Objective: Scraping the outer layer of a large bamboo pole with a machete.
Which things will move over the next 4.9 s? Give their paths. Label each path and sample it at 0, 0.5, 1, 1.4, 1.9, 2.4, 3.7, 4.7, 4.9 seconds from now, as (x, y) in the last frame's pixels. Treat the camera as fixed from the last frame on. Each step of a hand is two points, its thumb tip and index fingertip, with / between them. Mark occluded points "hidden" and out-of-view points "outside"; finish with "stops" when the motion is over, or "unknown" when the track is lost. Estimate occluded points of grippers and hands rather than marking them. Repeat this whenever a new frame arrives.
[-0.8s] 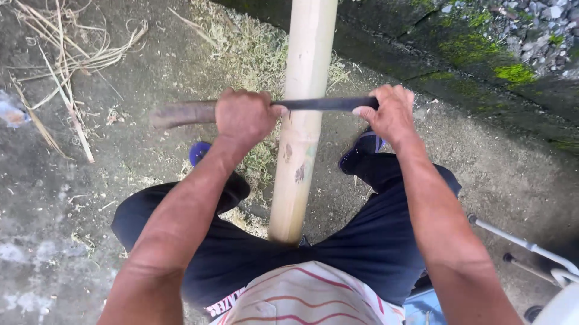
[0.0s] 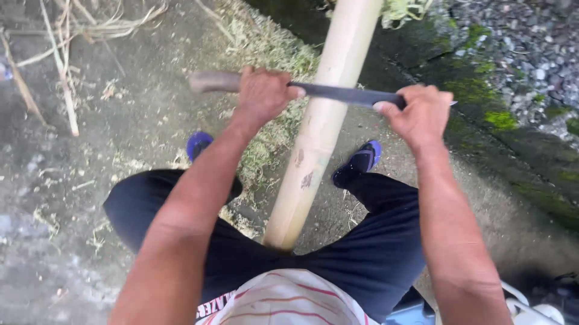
machete with wooden handle: (317, 91) (319, 112) (311, 143) (314, 135) (292, 166) (325, 69) (294, 133) (289, 156) (284, 165)
left hand: (306, 93)/(284, 100) (300, 121)/(282, 124) (289, 140)/(273, 139) (285, 137)/(274, 139) (268, 170)/(252, 167) (308, 75)/(280, 74) (289, 140)/(263, 138) (267, 169)/(263, 145) (245, 169)/(235, 157)
right hand: (371, 116)/(393, 115) (361, 136)/(386, 128) (350, 151)/(374, 142) (341, 142)/(365, 135) (340, 173)/(356, 164) (364, 83)/(388, 64) (345, 148)/(361, 138) (348, 164)/(363, 156) (352, 171)/(354, 157)

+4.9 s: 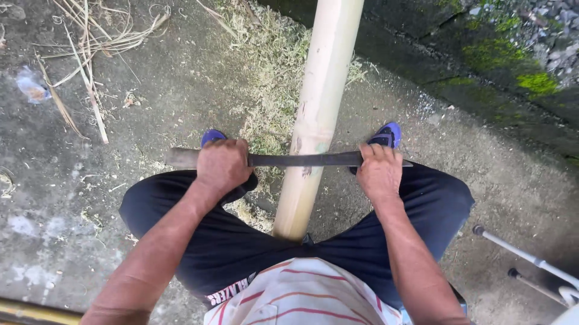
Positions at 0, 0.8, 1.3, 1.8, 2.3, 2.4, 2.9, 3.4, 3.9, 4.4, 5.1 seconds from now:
machete with wooden handle: (289, 161) (295, 149) (301, 150) (302, 128) (303, 157) (308, 144) (305, 150) (292, 128) (293, 133) (292, 144) (292, 141)
left hand: (252, 169)/(240, 158) (250, 143)/(246, 143) (253, 138)/(247, 139) (256, 124)/(255, 123) (256, 141)/(248, 142) (256, 140)/(247, 141) (255, 140)/(251, 139) (255, 120)/(250, 121) (253, 136)/(242, 139) (252, 139)/(245, 145) (262, 128)/(257, 134)
right hand: (362, 159)/(362, 145) (371, 149)/(369, 142) (374, 160)/(371, 148) (369, 146)/(375, 131) (371, 167)/(370, 162) (375, 159)/(376, 156) (365, 155)/(376, 149) (367, 141)/(362, 136) (372, 130)/(364, 121) (372, 136)/(365, 128) (362, 143)/(356, 132)

